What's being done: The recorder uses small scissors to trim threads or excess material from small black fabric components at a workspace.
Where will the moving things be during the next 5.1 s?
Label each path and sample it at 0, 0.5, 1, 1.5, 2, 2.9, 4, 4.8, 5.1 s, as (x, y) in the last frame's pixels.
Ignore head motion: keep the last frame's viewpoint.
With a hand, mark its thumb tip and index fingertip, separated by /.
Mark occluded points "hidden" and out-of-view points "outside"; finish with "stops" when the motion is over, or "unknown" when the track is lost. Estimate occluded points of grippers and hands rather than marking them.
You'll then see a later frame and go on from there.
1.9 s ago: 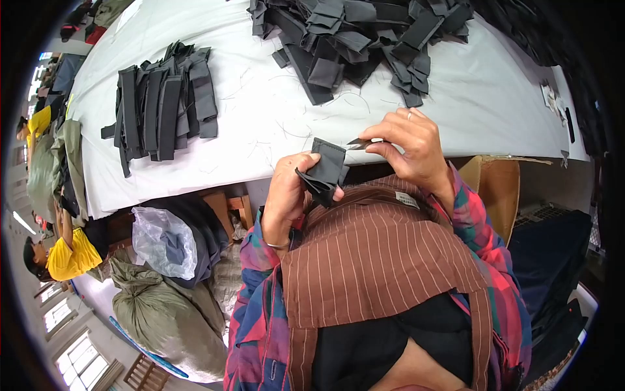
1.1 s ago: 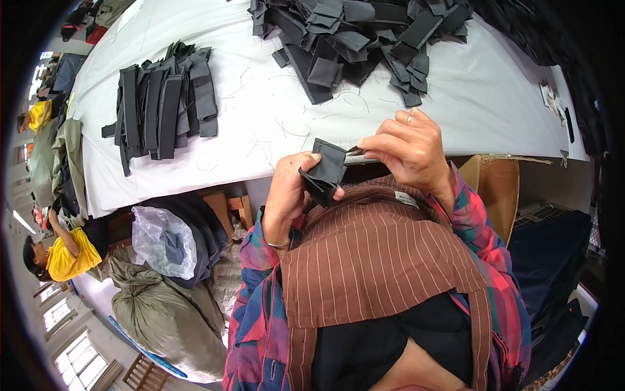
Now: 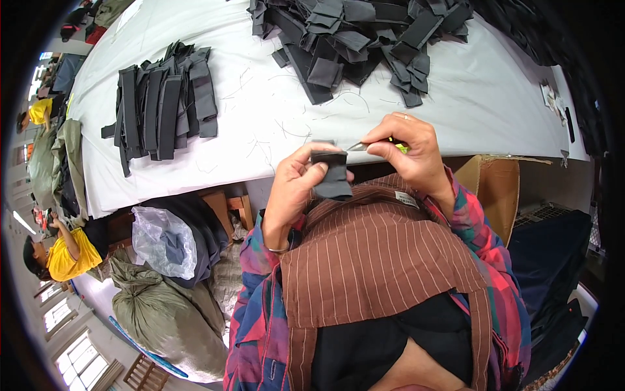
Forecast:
small thread snips with yellow-green tie: (365, 146) (363, 155) (360, 163) (348, 168) (347, 141) (352, 151) (332, 150) (348, 124) (356, 136)
black fabric strip: (332, 174) (310, 152) (313, 150) (311, 149) (307, 143) (305, 138) (322, 141) (322, 141) (316, 140)
left hand: (323, 163)/(335, 156) (329, 167)/(309, 161) (333, 164)/(314, 161) (333, 167)/(316, 163) (316, 164)/(316, 157) (306, 156)/(304, 147) (325, 168)/(321, 161) (331, 162)/(313, 133) (326, 149)/(307, 123)
right hand: (367, 153)/(367, 141) (370, 160)/(365, 152) (364, 165)/(363, 155) (352, 171)/(352, 162) (335, 158)/(333, 149) (344, 164)/(337, 149) (336, 151)/(337, 142) (337, 141)/(331, 114) (341, 149)/(339, 121)

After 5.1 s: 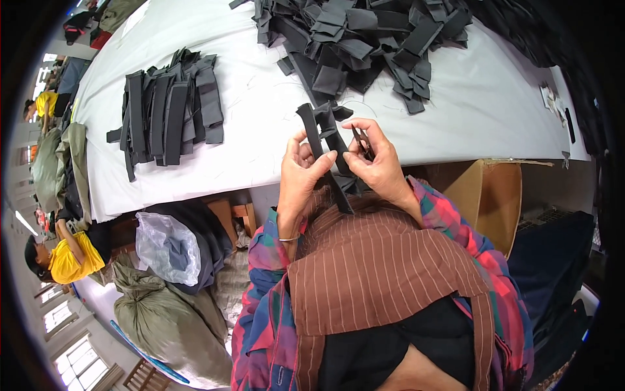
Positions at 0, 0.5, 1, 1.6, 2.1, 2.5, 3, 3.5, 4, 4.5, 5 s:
small thread snips with yellow-green tie: (361, 143) (365, 147) (358, 156) (359, 154) (359, 155) (360, 156) (360, 156) hidden hidden hidden (344, 160)
left hand: (332, 155)/(313, 130) (334, 150)/(318, 133) (338, 153)/(323, 134) (337, 155)/(326, 135) stops
right hand: (346, 156)/(345, 127) (364, 151)/(365, 138) (366, 157)/(366, 150) (364, 156)/(361, 151) (365, 156)/(362, 151) (365, 156)/(364, 153) (365, 156)/(365, 153) (354, 162)/(359, 156) (349, 164)/(354, 158) stops

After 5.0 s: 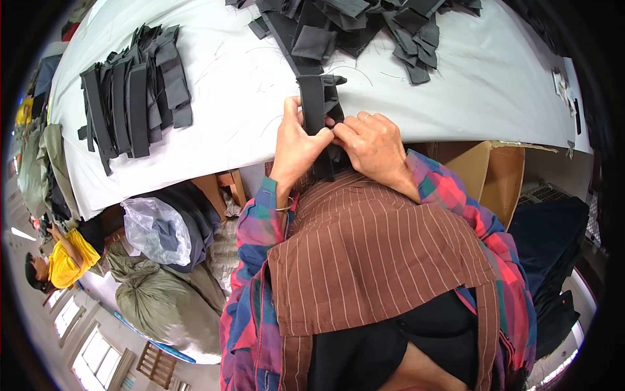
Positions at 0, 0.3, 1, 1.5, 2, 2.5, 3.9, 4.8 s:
small thread snips with yellow-green tie: (332, 135) (329, 132) (329, 128) (324, 123) (340, 119) hidden hidden (344, 127)
black fabric strip: (316, 115) (311, 115) (304, 117) (302, 122) (298, 117) hidden hidden (187, 160)
left hand: (327, 128)/(313, 105) (319, 127)/(308, 104) (312, 125)/(300, 103) (317, 130)/(301, 103) (301, 126)/(290, 97) unknown
right hand: (338, 140)/(343, 134) (335, 140)/(337, 134) (332, 132)/(334, 125) (332, 127)/(332, 120) (340, 124)/(341, 115) (327, 137)/(333, 132) (324, 137)/(330, 134) (351, 131)/(344, 128)

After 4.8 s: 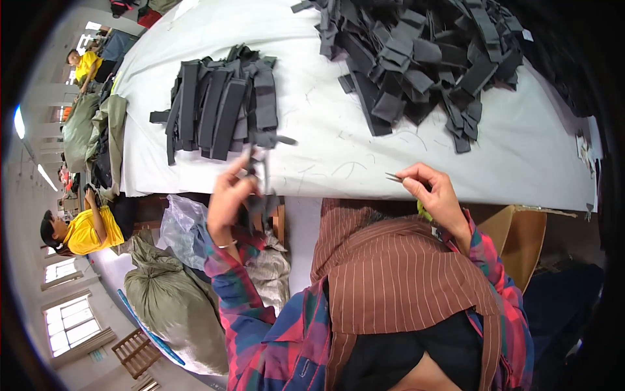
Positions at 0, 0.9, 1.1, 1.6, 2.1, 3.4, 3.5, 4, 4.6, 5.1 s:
small thread snips with yellow-green tie: (400, 179) (420, 160) (425, 164) (417, 172) (469, 125) (441, 159) (443, 156) (439, 110) (429, 128) (443, 127)
black fabric strip: (259, 176) (264, 117) (287, 127) (298, 124) (217, 97) (268, 132) stops
black fabric strip: hidden hidden hidden hidden hidden (401, 138) (399, 141) (408, 151) (408, 160) (414, 157)
left hand: (254, 182)/(254, 154) (349, 135)/(345, 108) (342, 129)/(348, 113) (299, 137)/(288, 111) (226, 94)/(218, 83) (407, 148)/(406, 128) (406, 145)/(404, 127) (395, 135)/(412, 150) (400, 137)/(420, 141) (402, 140)/(429, 145)
right hand: (405, 183)/(400, 179) (419, 164)/(416, 159) (427, 169)/(423, 164) (419, 177)/(414, 171) (452, 124)/(460, 110) (428, 167)/(431, 148) (433, 162)/(436, 143) (444, 112)/(433, 110) (428, 131)/(423, 122) (440, 128)/(436, 122)

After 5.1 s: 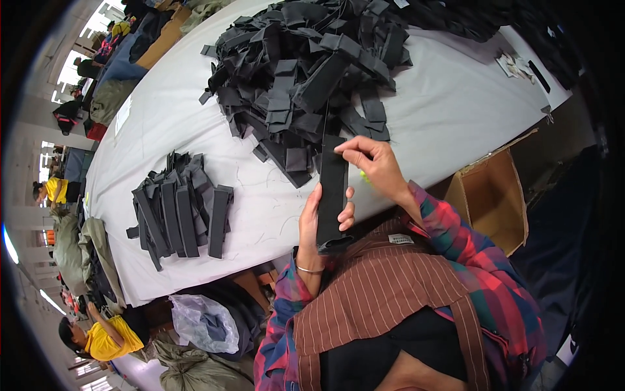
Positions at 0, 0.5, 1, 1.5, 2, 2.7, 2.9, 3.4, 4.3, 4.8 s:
small thread snips with yellow-green tie: (347, 152) (338, 135) (343, 159) (338, 145) (353, 203) (346, 200) (351, 195) (351, 201) (346, 205) (341, 210)
black fabric strip: (333, 192) (334, 196) (335, 207) (328, 203) (316, 208) (319, 213) (319, 213) (319, 212) (323, 207) (328, 207)
left hand: (315, 184)/(340, 175) (319, 193)/(341, 187) (322, 209)/(344, 202) (342, 245)/(339, 207) (335, 240)/(325, 205) (332, 249)/(329, 213) (332, 248)/(331, 218) (329, 246)/(329, 217) (341, 241)/(335, 208) (345, 242)/(338, 207)
right hand: (345, 154)/(339, 150) (335, 139)/(327, 141) (332, 174)/(322, 156) (329, 152)/(322, 138) (353, 209)/(347, 198) (350, 202)/(346, 195) (354, 199)/(351, 191) (353, 205)/(347, 196) (351, 206)/(349, 199) (345, 213)/(345, 205)

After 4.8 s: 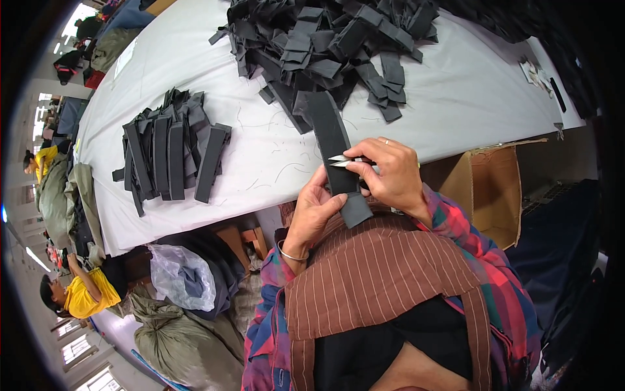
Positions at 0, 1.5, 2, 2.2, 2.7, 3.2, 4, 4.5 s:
small thread snips with yellow-green tie: (350, 160) (353, 141) (338, 144) (336, 144) (343, 189) (350, 169) (320, 192) (348, 163)
black fabric strip: (334, 156) (337, 177) (340, 177) (340, 179) (317, 177) (312, 181) (314, 166) (319, 188)
left hand: (348, 196)/(345, 159) (344, 210)/(347, 182) (348, 213)/(351, 184) (346, 216)/(350, 186) (330, 193)/(330, 179) (322, 195)/(313, 178) (314, 187)/(316, 177) (323, 194)/(321, 185)
right hand: (353, 164)/(354, 156) (355, 143)/(357, 139) (338, 145)/(339, 141) (337, 144)/(338, 142) (341, 207)/(327, 178) (337, 178)/(334, 170) (323, 192)/(319, 183) (332, 169)/(327, 159)

